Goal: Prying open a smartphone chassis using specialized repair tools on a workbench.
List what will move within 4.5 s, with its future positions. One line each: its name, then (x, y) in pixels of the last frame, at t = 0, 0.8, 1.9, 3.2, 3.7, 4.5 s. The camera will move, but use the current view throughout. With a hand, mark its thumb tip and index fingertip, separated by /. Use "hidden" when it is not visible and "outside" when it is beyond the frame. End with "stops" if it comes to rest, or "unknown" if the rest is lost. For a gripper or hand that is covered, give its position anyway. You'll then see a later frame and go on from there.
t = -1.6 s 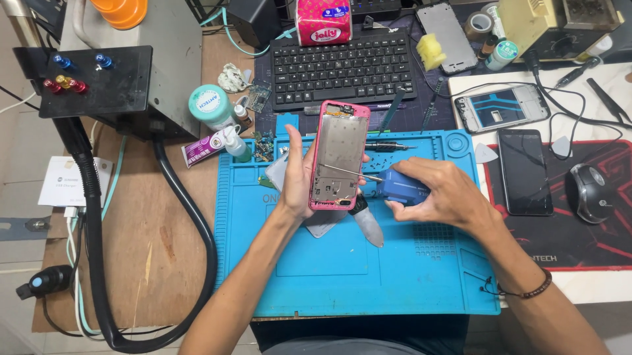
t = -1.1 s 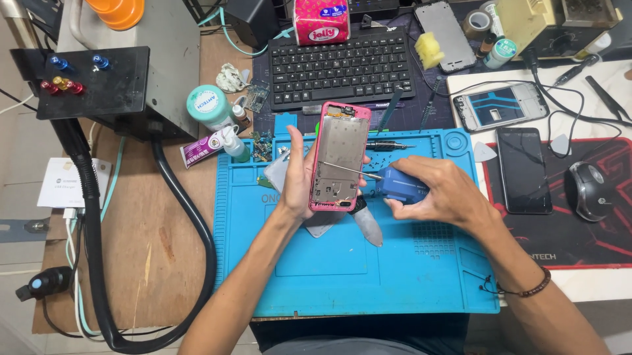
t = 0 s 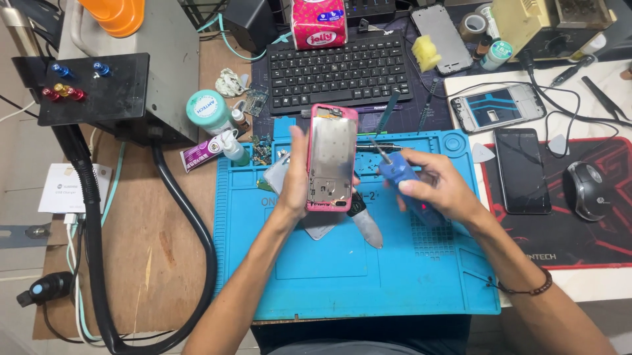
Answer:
pink smartphone frame: (332, 159) (383, 203) (404, 201) (371, 164) (324, 139) (333, 147)
blue rotary tool with metal rod: (408, 187) (418, 199) (430, 190) (421, 166) (391, 172) (398, 179)
left hand: (297, 137)/(345, 140) (359, 158)/(357, 156) (338, 143)/(335, 144) (332, 143)/(393, 154) (276, 127)/(337, 122) (281, 129)/(339, 117)
right hand: (398, 186)/(385, 173) (400, 190)/(378, 193) (411, 205)/(396, 188) (401, 186)/(397, 157) (377, 188)/(377, 156) (383, 199)/(384, 166)

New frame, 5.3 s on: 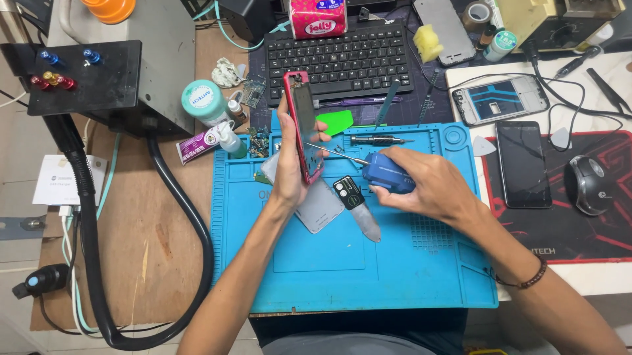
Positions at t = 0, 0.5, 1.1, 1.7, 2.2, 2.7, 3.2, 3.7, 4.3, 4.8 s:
pink smartphone frame: (303, 127) (299, 127) (282, 125) (273, 129) (276, 128) (295, 120) (325, 132) (331, 136) (320, 133) (305, 128)
blue rotary tool with metal rod: (389, 174) (385, 180) (381, 185) (376, 187) (378, 187) (381, 189) (389, 186) (389, 187) (394, 177) (389, 181)
left hand: (282, 117)/(292, 91) (282, 121)/(279, 95) (265, 123)/(257, 99) (256, 131)/(241, 107) (260, 132)/(248, 107) (269, 113)/(283, 88) (296, 114)/(331, 98) (306, 115)/(335, 102) (300, 115)/(312, 91) (287, 121)/(286, 91)
right hand: (373, 191)/(378, 159) (368, 198)/(373, 166) (366, 203)/(370, 171) (360, 205)/(365, 172) (362, 203)/(367, 171) (366, 206)/(368, 175) (373, 204)/(375, 173) (374, 205)/(378, 174) (378, 193)/(384, 164) (373, 197)/(380, 168)

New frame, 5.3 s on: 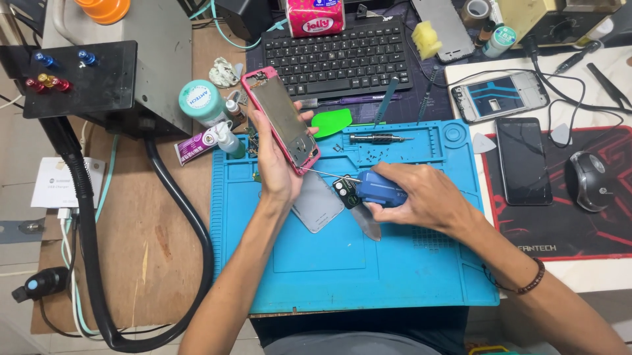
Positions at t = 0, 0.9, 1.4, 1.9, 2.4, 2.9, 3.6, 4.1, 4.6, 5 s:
pink smartphone frame: (280, 119) (273, 121) (290, 125) (362, 178) (401, 193) (439, 190) (450, 185) (447, 188) (459, 180) (434, 182)
blue rotary tool with metal rod: (381, 189) (381, 189) (382, 182) (403, 181) (433, 183) (471, 177) (483, 175) (480, 177) (494, 168) (469, 172)
left hand: (258, 116)/(257, 91) (250, 118)/(242, 92) (265, 120)/(260, 94) (368, 172)/(371, 135) (360, 152)/(357, 146) (374, 161)/(370, 164) (370, 157)/(372, 162) (385, 159)/(379, 169) (356, 143)/(352, 149) (383, 162)/(368, 165)
right hand: (367, 208)/(371, 177) (366, 208)/(370, 178) (365, 200)/(368, 172) (397, 171)/(371, 169) (415, 187)/(390, 174) (457, 197)/(438, 166) (461, 190)/(459, 183) (459, 196)/(463, 187) (477, 186)/(464, 174) (451, 188)/(439, 171)

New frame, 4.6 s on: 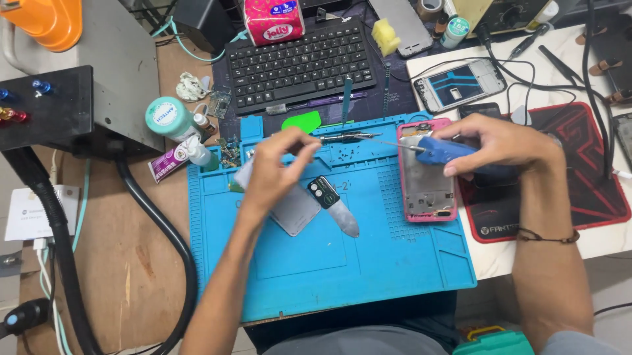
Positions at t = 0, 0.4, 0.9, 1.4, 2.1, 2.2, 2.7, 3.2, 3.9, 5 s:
pink smartphone frame: (428, 171) (404, 175) (356, 165) (256, 118) (244, 116) stops
blue rotary tool with metal rod: (458, 156) (436, 162) (396, 163) (383, 158) (375, 165) (374, 165) (373, 170) (373, 171) stops
left hand: (320, 146)/(317, 151) (354, 160)/(339, 164) (325, 148)/(365, 137) (267, 133)/(232, 98) (270, 135)/(213, 103) (271, 135)/(213, 103) (272, 136)/(215, 102) (275, 135)/(219, 104) stops
right hand: (444, 175)/(432, 164) (419, 179)/(408, 163) (384, 179)/(366, 154) (369, 175)/(366, 148) (358, 186)/(362, 151) (358, 186)/(360, 153) (357, 189)/(359, 157) (357, 191)/(359, 158) (355, 196)/(356, 163) (357, 197)/(358, 164)

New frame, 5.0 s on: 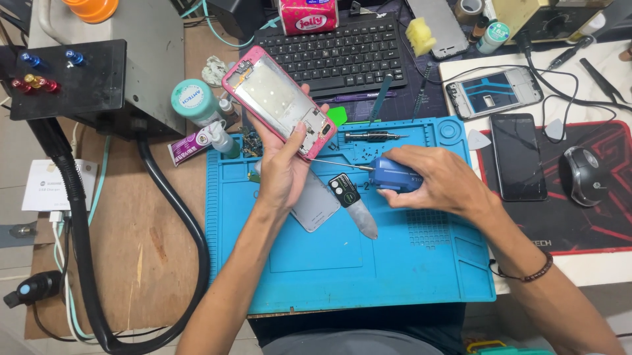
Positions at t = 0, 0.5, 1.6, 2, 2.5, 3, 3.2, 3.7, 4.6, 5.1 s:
pink smartphone frame: (278, 104) (282, 104) (278, 105) (307, 116) (387, 183) (406, 179) (419, 180) (435, 181) stops
blue rotary tool with metal rod: (397, 176) (395, 176) (395, 176) (416, 166) (420, 184) (435, 176) (447, 176) (462, 173) (474, 167) (469, 175)
left hand: (302, 122)/(251, 90) (305, 123)/(255, 90) (302, 123)/(253, 89) (326, 135)/(294, 88) (352, 154)/(348, 124) (350, 144)/(350, 145) (356, 144)/(355, 145) (362, 138)/(360, 138) (384, 155)/(374, 170) (371, 148)/(366, 146)
right hand: (381, 196)/(383, 163) (378, 196)/(381, 163) (380, 199)/(383, 166) (405, 171)/(390, 155) (405, 184)/(382, 177) (416, 177)/(397, 160) (428, 178)/(409, 166) (441, 181)/(426, 177) (454, 169)/(437, 165) (445, 181)/(433, 174)

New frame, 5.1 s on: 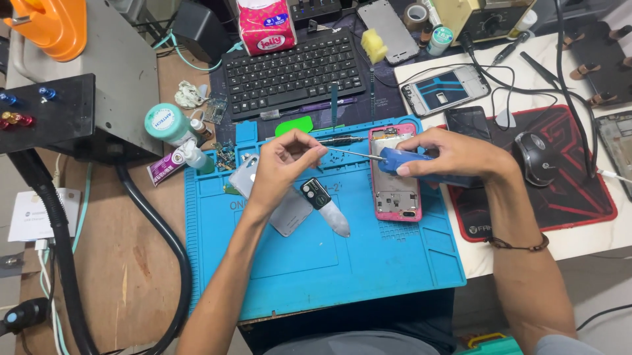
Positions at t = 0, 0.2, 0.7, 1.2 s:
pink smartphone frame: (395, 173) (396, 177) (410, 182) (424, 163)
blue rotary tool with metal rod: (421, 167) (422, 169) (436, 175) (454, 156)
left hand: (325, 149)/(321, 148) (324, 157)/(319, 150) (330, 177)/(329, 174) (329, 150)/(334, 152)
right hand: (399, 174)/(391, 170) (402, 174)/(393, 169) (416, 187)/(403, 176) (434, 163)/(435, 169)

